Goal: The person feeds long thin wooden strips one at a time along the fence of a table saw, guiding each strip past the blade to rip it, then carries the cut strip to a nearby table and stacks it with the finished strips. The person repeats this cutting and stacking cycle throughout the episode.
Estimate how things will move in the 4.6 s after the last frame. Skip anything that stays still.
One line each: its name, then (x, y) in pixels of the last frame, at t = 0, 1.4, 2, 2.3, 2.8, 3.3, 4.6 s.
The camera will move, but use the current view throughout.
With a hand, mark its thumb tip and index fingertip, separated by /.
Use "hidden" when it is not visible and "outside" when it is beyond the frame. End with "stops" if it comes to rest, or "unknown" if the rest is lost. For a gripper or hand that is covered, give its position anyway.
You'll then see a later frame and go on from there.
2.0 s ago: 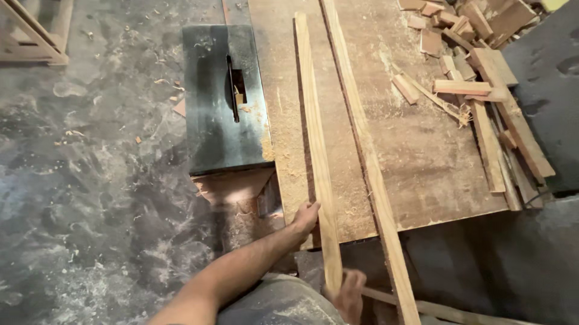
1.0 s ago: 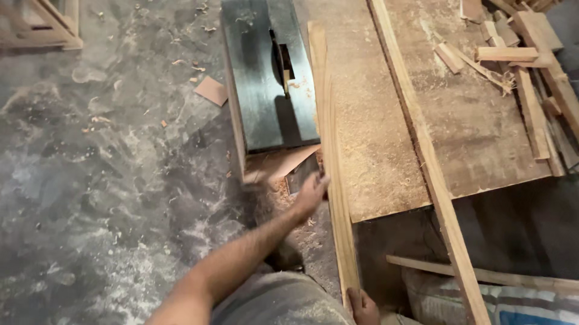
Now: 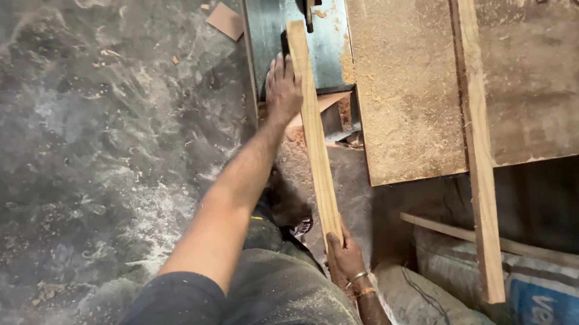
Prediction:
long pale wooden strip: (318, 158) (317, 145) (316, 141) (316, 140) (317, 143) (315, 134) (314, 114)
left hand: (300, 73)/(286, 54) (302, 57)/(294, 31) (301, 55)/(293, 28) (301, 54)/(289, 26) (301, 59)/(290, 31) (301, 52)/(290, 25) (299, 35)/(288, 10)
right hand: (331, 236)/(338, 221) (325, 219)/(334, 205) (326, 219)/(333, 208) (325, 216)/(331, 206) (326, 221)/(331, 209) (325, 216)/(330, 204) (324, 198)/(329, 188)

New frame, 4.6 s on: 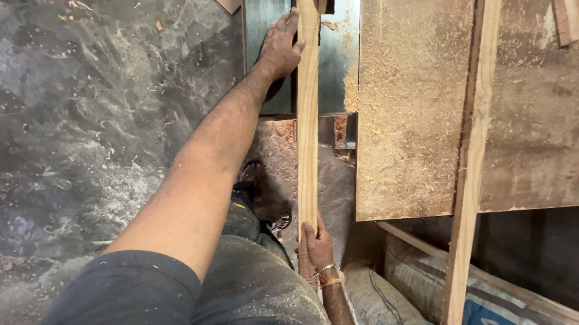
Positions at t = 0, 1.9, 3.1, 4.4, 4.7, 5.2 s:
long pale wooden strip: (308, 134) (309, 87) (307, 80) (306, 40) (306, 55) (305, 95)
left hand: (303, 42)/(294, 10) outside outside outside (301, 45)/(294, 24) (301, 41)/(293, 18)
right hand: (306, 224)/(313, 210) (306, 173)/(305, 176) (306, 170)/(301, 176) (306, 124)/(304, 137) (304, 121)/(304, 133) (303, 241)/(302, 240)

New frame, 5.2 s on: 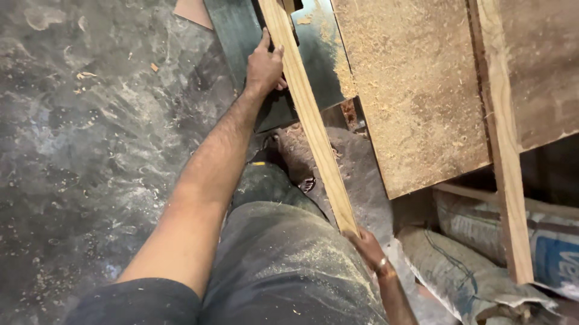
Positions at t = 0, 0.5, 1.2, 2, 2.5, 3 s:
long pale wooden strip: (302, 95) (302, 89) (295, 68) (289, 48) (286, 35) (289, 36)
left hand: (280, 47)/(265, 26) (278, 40)/(262, 19) outside outside outside unknown
right hand: (344, 230)/(344, 228) (350, 226)/(346, 232) (341, 199)/(337, 205) (333, 178)/(329, 189) (331, 168)/(327, 180) (329, 160)/(324, 172)

